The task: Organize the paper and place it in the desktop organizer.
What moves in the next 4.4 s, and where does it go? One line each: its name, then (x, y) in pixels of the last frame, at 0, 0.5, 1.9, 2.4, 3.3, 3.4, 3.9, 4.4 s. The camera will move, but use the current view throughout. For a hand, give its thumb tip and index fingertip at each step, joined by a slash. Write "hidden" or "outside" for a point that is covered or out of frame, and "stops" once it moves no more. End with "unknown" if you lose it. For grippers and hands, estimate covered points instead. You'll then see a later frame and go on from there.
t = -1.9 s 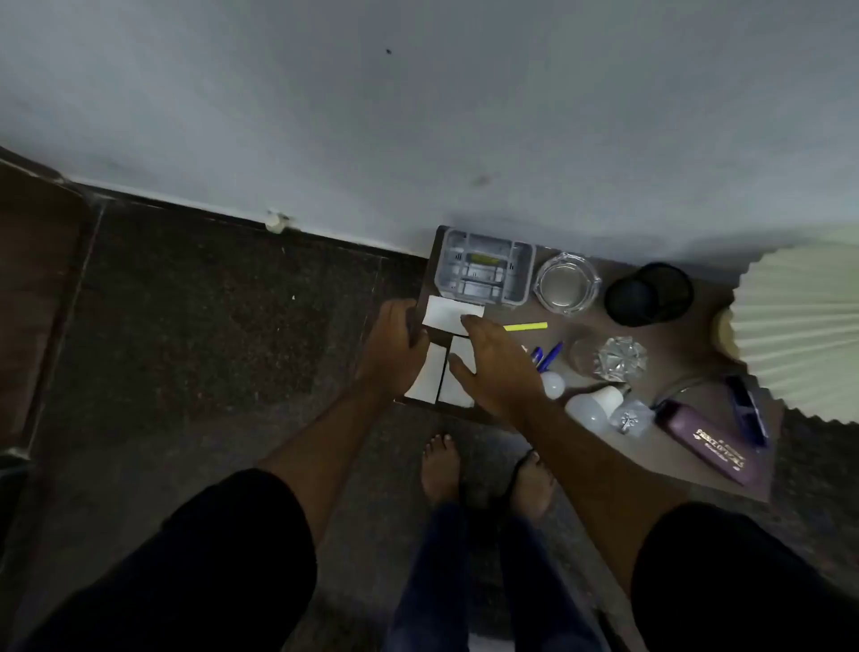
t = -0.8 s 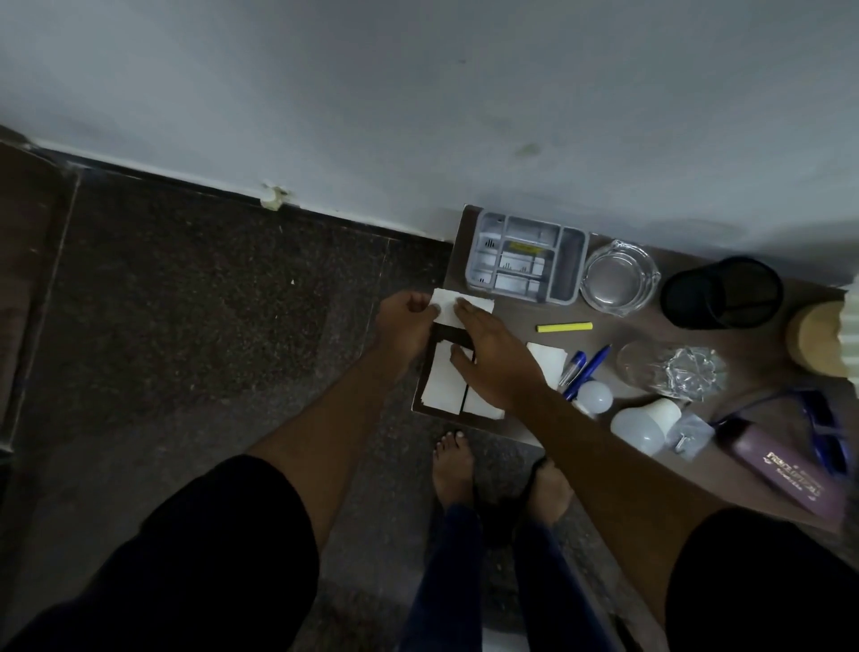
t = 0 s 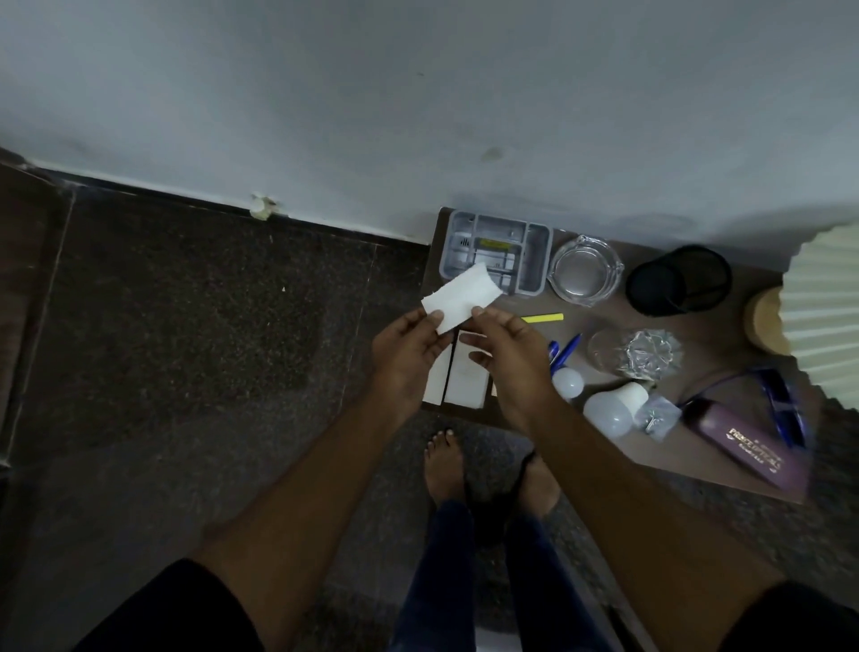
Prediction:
folded white paper: (462, 297) (508, 277) (499, 224) (495, 223) (503, 223) stops
folded white paper: (438, 376) (438, 376) (438, 376) (438, 376) (438, 376) (438, 376) (427, 369) (412, 351)
left hand: (442, 317)/(442, 312) (490, 314)/(491, 302) (489, 229)/(490, 217) (484, 227)/(483, 217) (411, 328)/(407, 317) (411, 342)/(405, 333) (410, 355)/(402, 349) (402, 342)/(402, 346)
right hand: (476, 315)/(472, 316) (514, 297)/(511, 303) (523, 222)/(519, 224) (519, 228)/(514, 226) (467, 337)/(466, 335) (454, 354)/(454, 349) (444, 369)/(442, 349) (427, 352)/(431, 338)

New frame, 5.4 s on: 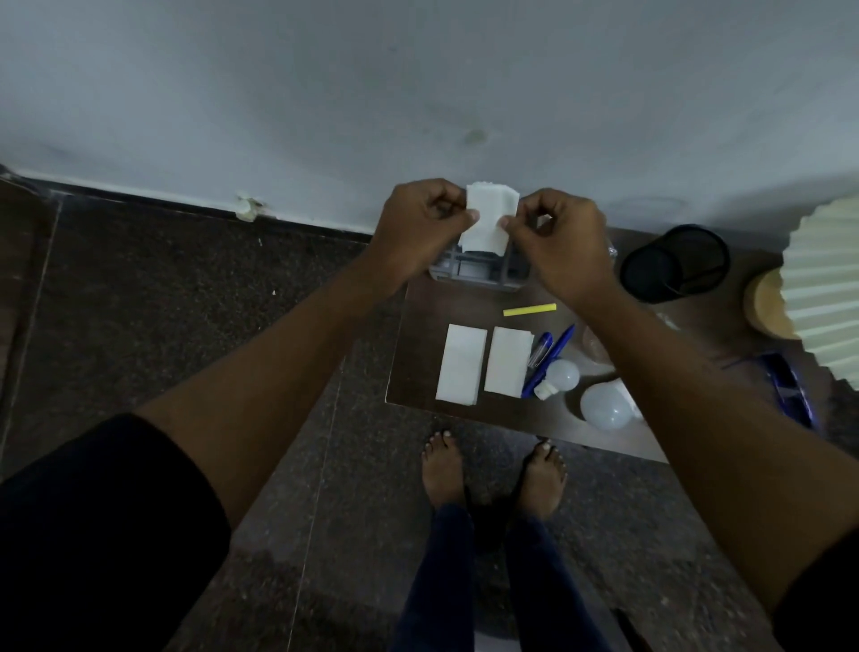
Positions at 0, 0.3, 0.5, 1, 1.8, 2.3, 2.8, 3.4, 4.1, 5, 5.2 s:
folded white paper: (489, 219) (487, 227) (482, 231) stops
folded white paper: (462, 364) (462, 364) (462, 364) (462, 364) (462, 364) (462, 364) (462, 364) (442, 358) (406, 351) (414, 305) (421, 271)
left hand: (470, 214)/(465, 207) (469, 220)/(462, 216) (463, 235)/(454, 227) (464, 231)/(459, 219) (466, 236)/(460, 225) (440, 231)/(440, 221) (414, 341)/(412, 336) (402, 340)/(396, 332) (392, 335)/(393, 336) (400, 303)/(398, 300) (408, 282)/(404, 277)
right hand: (506, 220)/(513, 224) (504, 227)/(510, 230) (498, 240)/(505, 238) (499, 236)/(505, 231) (499, 238)/(505, 237) (507, 240)/(514, 225) (478, 331)/(482, 329) (448, 372)/(455, 340) (416, 357)/(422, 327) (444, 302)/(452, 285) (425, 313)/(431, 273)

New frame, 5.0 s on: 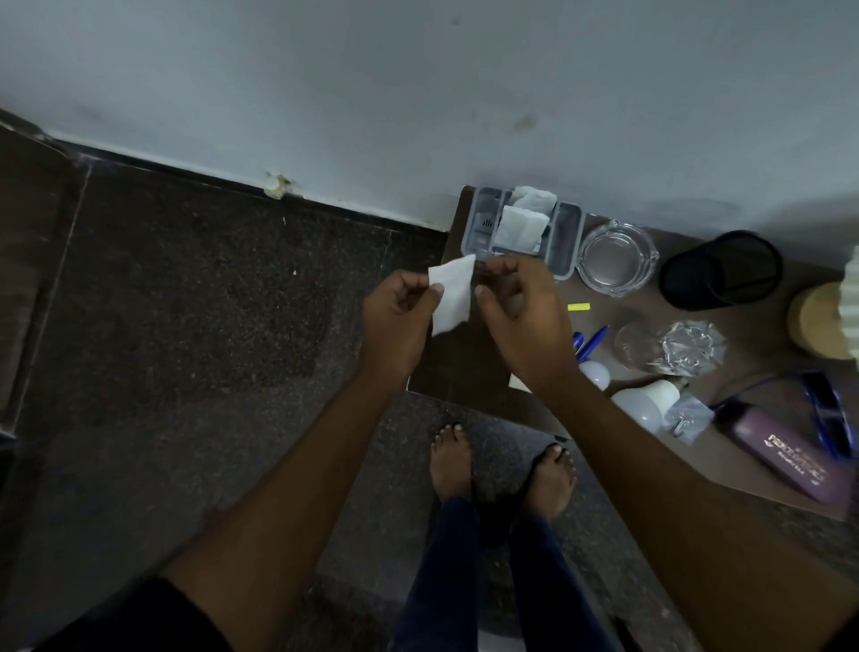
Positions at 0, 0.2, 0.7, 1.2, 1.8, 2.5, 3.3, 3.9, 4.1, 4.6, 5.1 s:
folded white paper: (451, 293) (463, 258) (491, 198) (490, 177) (476, 214) stops
folded white paper: (519, 380) (519, 380) (519, 380) (519, 380) (519, 380) (519, 380) (464, 346) (436, 339) (445, 337) (507, 315) (582, 276)
left hand: (435, 290)/(433, 287) (447, 269)/(443, 264) (458, 229)/(466, 211) (463, 209)/(468, 195) (464, 222)/(455, 208) (475, 357)/(476, 336) (414, 335)/(412, 320) (421, 324)/(421, 324) (430, 323)/(430, 322) (481, 296)/(481, 291) (537, 255)/(537, 244)
right hand: (482, 293)/(490, 275) (465, 302)/(472, 261) (479, 266)/(493, 199) (476, 242)/(492, 184) (471, 248)/(486, 197) (516, 368)/(525, 334) (444, 382)/(459, 334) (458, 345)/(458, 317) (466, 339)/(479, 314) (516, 318)/(521, 327) (574, 274)/(572, 277)

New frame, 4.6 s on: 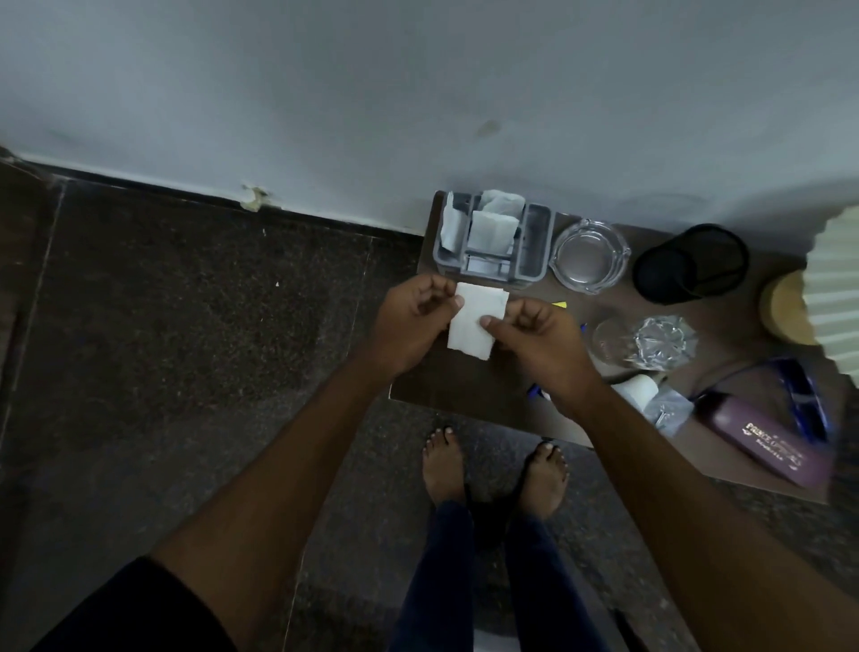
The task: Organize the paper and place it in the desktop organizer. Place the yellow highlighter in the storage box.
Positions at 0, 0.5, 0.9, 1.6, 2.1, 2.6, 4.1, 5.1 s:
folded white paper: (476, 320) (551, 277) (582, 224) (566, 210) (547, 233) stops
yellow highlighter: (558, 305) (558, 305) (558, 305) (558, 305) (558, 305) (558, 305) (526, 313) (502, 251)
left hand: (454, 301)/(454, 296) (504, 259)/(504, 247) (523, 265)/(539, 224) (524, 247)/(541, 211) (522, 253)/(534, 215) (499, 311)/(510, 280) (496, 316)/(490, 302) (466, 316)/(458, 297)
right hand: (489, 321)/(495, 330) (541, 276)/(540, 279) (557, 261)/(558, 235) (542, 253)/(552, 215) (537, 261)/(548, 210) (559, 290)/(569, 253) (561, 314)/(557, 302) (517, 250)/(512, 233)

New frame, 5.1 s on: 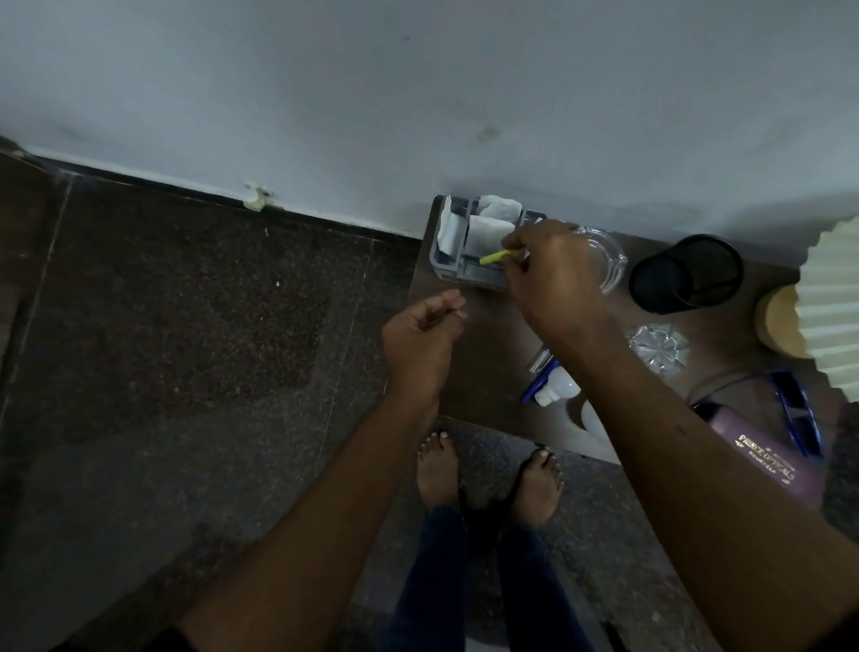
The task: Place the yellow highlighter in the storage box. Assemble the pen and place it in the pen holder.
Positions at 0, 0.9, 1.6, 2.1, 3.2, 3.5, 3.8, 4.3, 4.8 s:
blue pen: (541, 380) (541, 380) (541, 380) (541, 380) (555, 361) (552, 358) (547, 355) (538, 379) (537, 395)
blue and clear pen cap: (540, 359) (540, 359) (540, 359) (540, 359) (537, 341) (534, 337) (515, 337) (476, 333) (485, 337)
left hand: (461, 319)/(454, 300) (452, 322)/(454, 301) (499, 377)/(504, 361) (530, 360)/(533, 351) (538, 344)/(530, 350) (536, 337)/(526, 350) (518, 344)/(512, 352) (484, 345)/(471, 326) (494, 345)/(478, 331)
right hand: (513, 254)/(509, 238) (509, 269)/(509, 265) (563, 369)/(562, 368) (577, 357)/(584, 352) (562, 345)/(560, 352) (559, 337)/(560, 345) (544, 332)/(548, 342) (529, 371)/(524, 368) (525, 387)/(519, 381)

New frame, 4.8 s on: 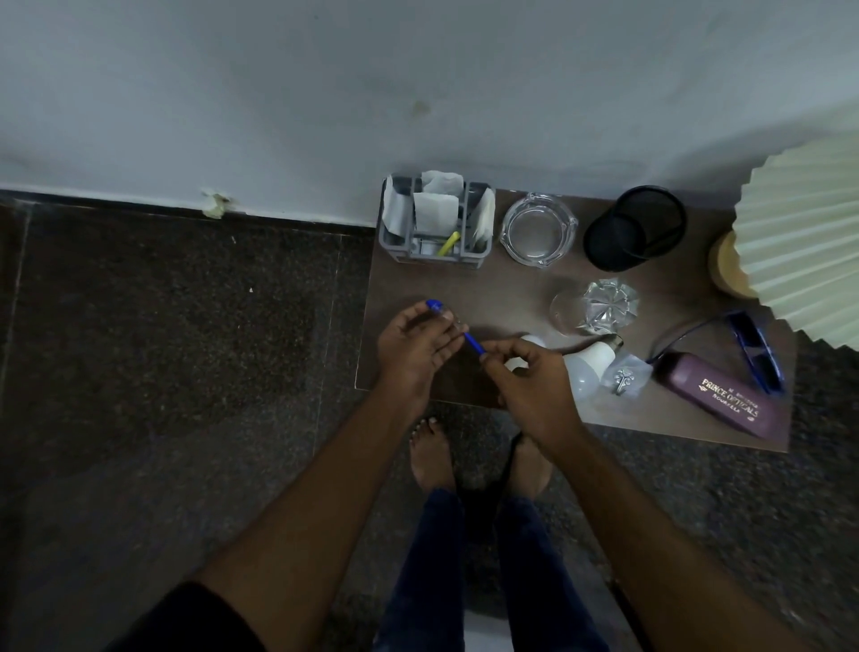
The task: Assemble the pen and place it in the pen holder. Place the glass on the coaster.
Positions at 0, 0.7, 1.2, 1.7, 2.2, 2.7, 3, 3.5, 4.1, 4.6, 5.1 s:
blue pen: (489, 360) (486, 345) (489, 342) (508, 348) (582, 307) (702, 193) (684, 198) (642, 211) (662, 213) stops
blue and clear pen cap: (442, 312) (454, 308) (460, 300) (486, 292) (587, 236) (752, 148) (708, 175) (661, 184) (687, 182) stops
left hand: (452, 319)/(438, 308) (463, 318)/(449, 303) (468, 311)/(456, 294) (487, 303)/(479, 286) (550, 258)/(555, 227) (563, 235)/(580, 230) (554, 249)/(571, 245) (544, 284)/(560, 278) (547, 293)/(558, 289) (562, 302)/(570, 295) (590, 282)/(607, 289)
right hand: (485, 356)/(478, 350) (484, 342)/(482, 341) (486, 333)/(476, 335) (498, 329)/(495, 331) (588, 268)/(578, 268) (719, 178)/(730, 177) (694, 191)/(698, 190) (653, 199)/(658, 202) (684, 204)/(676, 211) (662, 298)/(652, 295) (642, 263)/(607, 292)

